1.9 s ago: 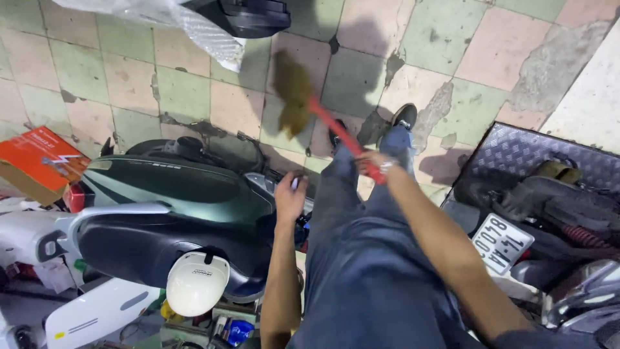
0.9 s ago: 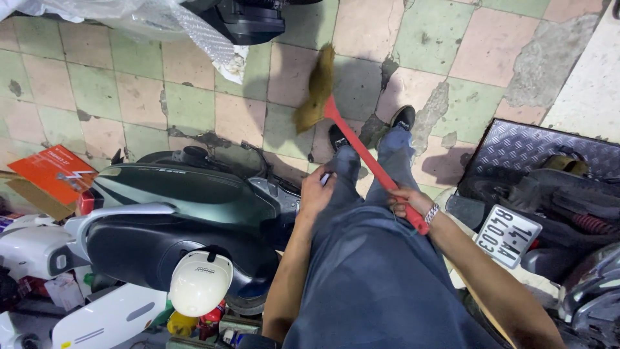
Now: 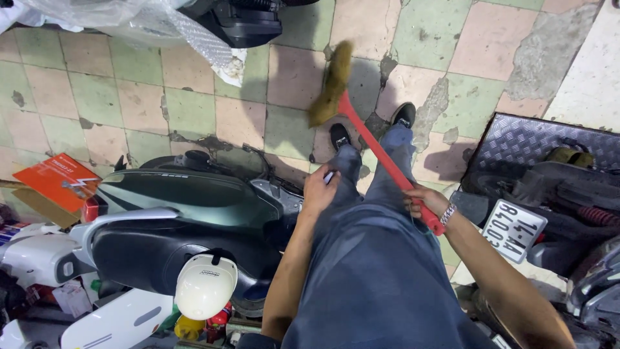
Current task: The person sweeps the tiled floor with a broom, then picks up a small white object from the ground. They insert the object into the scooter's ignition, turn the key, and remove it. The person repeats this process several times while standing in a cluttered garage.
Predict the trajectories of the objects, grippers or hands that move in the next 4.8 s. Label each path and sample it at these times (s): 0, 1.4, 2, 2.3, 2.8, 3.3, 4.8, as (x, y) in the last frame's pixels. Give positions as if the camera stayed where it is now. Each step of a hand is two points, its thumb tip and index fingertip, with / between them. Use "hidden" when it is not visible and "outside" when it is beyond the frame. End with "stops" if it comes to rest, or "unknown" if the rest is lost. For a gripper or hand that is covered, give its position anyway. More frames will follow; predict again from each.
straw broom with red handle: (356, 118) (353, 123) (408, 102) (398, 92) (499, 79) (535, 35) (548, 29)
small white glue bottle: (328, 177) (329, 179) (336, 175) (360, 166) (392, 160) (410, 164) (434, 152)
left hand: (338, 173)/(336, 169) (338, 175)/(338, 171) (346, 173)/(345, 170) (371, 163)/(370, 159) (404, 158)/(402, 155) (422, 161)/(420, 156) (445, 150)/(443, 148)
right hand: (403, 191)/(399, 187) (387, 191)/(389, 183) (420, 163)/(428, 156) (431, 164)/(433, 158) (543, 168)/(542, 157) (528, 123)/(540, 97) (594, 135)/(586, 98)

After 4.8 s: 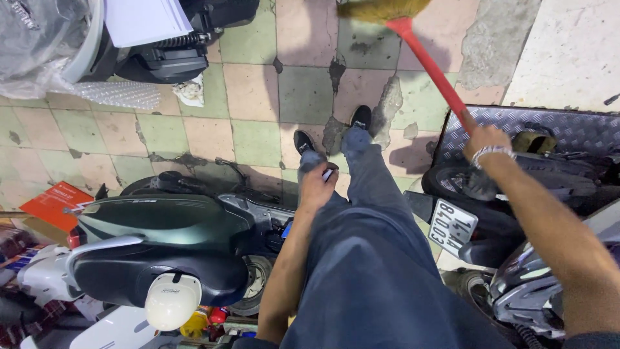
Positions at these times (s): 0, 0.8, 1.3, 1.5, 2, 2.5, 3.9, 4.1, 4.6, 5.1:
straw broom with red handle: (417, 48) (415, 97) (464, 37) (455, 32) (433, 50) stops
small white glue bottle: (327, 174) (328, 173) (336, 108) (360, 71) (375, 81) (376, 80) (378, 71) (382, 61) (328, 161) (258, 311)
left hand: (336, 172)/(337, 170) (337, 170)/(337, 167) (343, 104)/(342, 99) (364, 67)/(364, 71) (366, 73)/(364, 62) (363, 68)/(361, 53) (361, 54)/(358, 55) (360, 39)/(359, 41) (286, 181)/(283, 183) outside
right hand: (473, 146)/(465, 110) (436, 191)/(442, 162) (430, 149)/(446, 141) (407, 117)/(419, 107) (370, 81)/(373, 81) (371, 81)/(373, 80) (372, 74)/(374, 72) (376, 64)/(376, 60) (326, 163)/(319, 164) (253, 314)/(259, 313)

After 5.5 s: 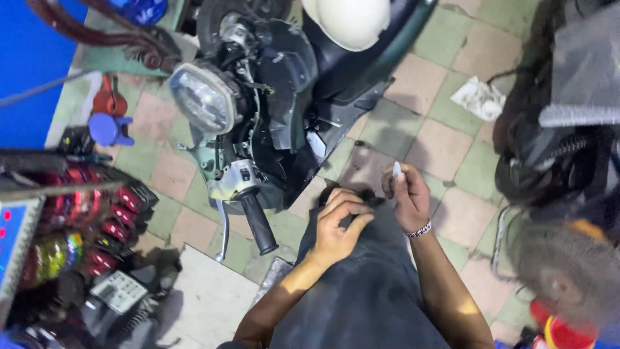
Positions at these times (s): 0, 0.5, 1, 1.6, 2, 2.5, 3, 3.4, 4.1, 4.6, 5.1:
small white glue bottle: (396, 172) (322, 56) (328, 63) (334, 107) (317, 153) (322, 167) (318, 169) stops
left hand: (375, 211)/(371, 210) (332, 185)/(330, 185) (317, 180)/(316, 179) (157, 218)/(165, 223) (147, 153)/(147, 155) (156, 139)/(156, 137) (161, 139)/(161, 136) (159, 141)/(158, 137) (162, 139)/(160, 136) stops
right hand: (401, 176)/(388, 173) (308, 58)/(307, 50) (311, 70)/(313, 45) (321, 106)/(320, 99) (308, 148)/(309, 147) (313, 163)/(316, 162) (308, 164)/(310, 163) (310, 165)/(313, 166) stops

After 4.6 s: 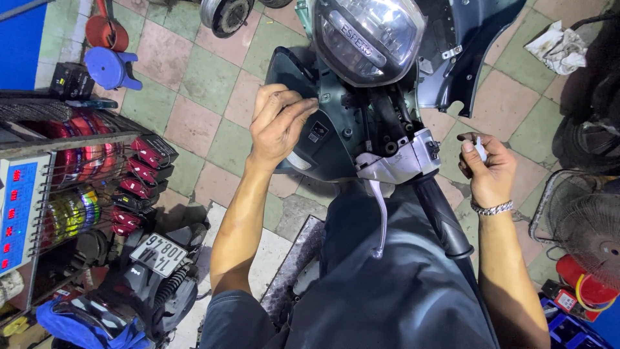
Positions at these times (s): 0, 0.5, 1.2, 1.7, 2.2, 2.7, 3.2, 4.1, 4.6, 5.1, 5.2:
small white glue bottle: (480, 149) (479, 151) (484, 147) (531, 147) (408, 162) (299, 176) (305, 149) (316, 139) stops
left hand: (316, 106)/(314, 100) (319, 105)/(317, 98) (317, 108)/(312, 100) (260, 119)/(256, 128) (236, 151)/(235, 159) (279, 177)/(286, 159) (296, 149)/(300, 142) (310, 144)/(315, 142) (308, 140)/(315, 139) stops
right hand: (465, 143)/(464, 142) (464, 146)/(463, 142) (468, 143)/(467, 139) (510, 156)/(525, 133) (391, 252)/(396, 239) (286, 182)/(290, 182) (301, 156)/(302, 156) (317, 145)/(309, 152) stops

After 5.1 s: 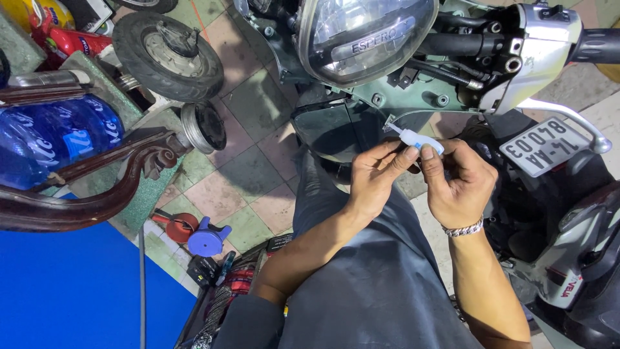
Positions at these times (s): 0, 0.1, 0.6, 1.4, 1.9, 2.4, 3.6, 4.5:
small white glue bottle: (419, 141) (420, 140) (420, 136) (392, 167) (370, 160) (382, 161) (383, 159) (485, 204)
left hand: (421, 149)/(421, 140) (423, 148)/(422, 138) (423, 143)/(422, 135) (378, 166)/(381, 149) (340, 137)/(345, 124) (349, 119)/(352, 96) (348, 131)/(336, 155) (474, 191)/(477, 178)
right hand: (430, 144)/(433, 156) (432, 143)/(433, 155) (431, 141)/(433, 151) (379, 172)/(384, 164) (350, 157)/(360, 147) (367, 163)/(372, 163) (371, 157)/(377, 148) (476, 203)/(486, 198)

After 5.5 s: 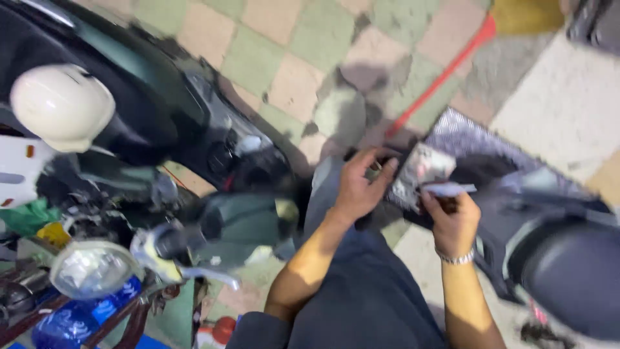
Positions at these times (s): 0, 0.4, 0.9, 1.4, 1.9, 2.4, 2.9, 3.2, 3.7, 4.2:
small white glue bottle: (446, 190) outside outside (421, 9) (401, 53) (396, 51) (396, 53) (398, 51) outside outside
left hand: (394, 156)/(396, 151) outside outside outside (380, 23)/(380, 21) (393, 22)/(394, 22) (395, 23)/(394, 24) (395, 24)/(395, 25) outside outside
right hand: (422, 194)/(430, 189) outside/(406, 2) outside (418, 27)/(412, 15) (394, 54)/(397, 54) (390, 53)/(393, 54) (390, 55)/(393, 57) (390, 52)/(393, 54) outside outside

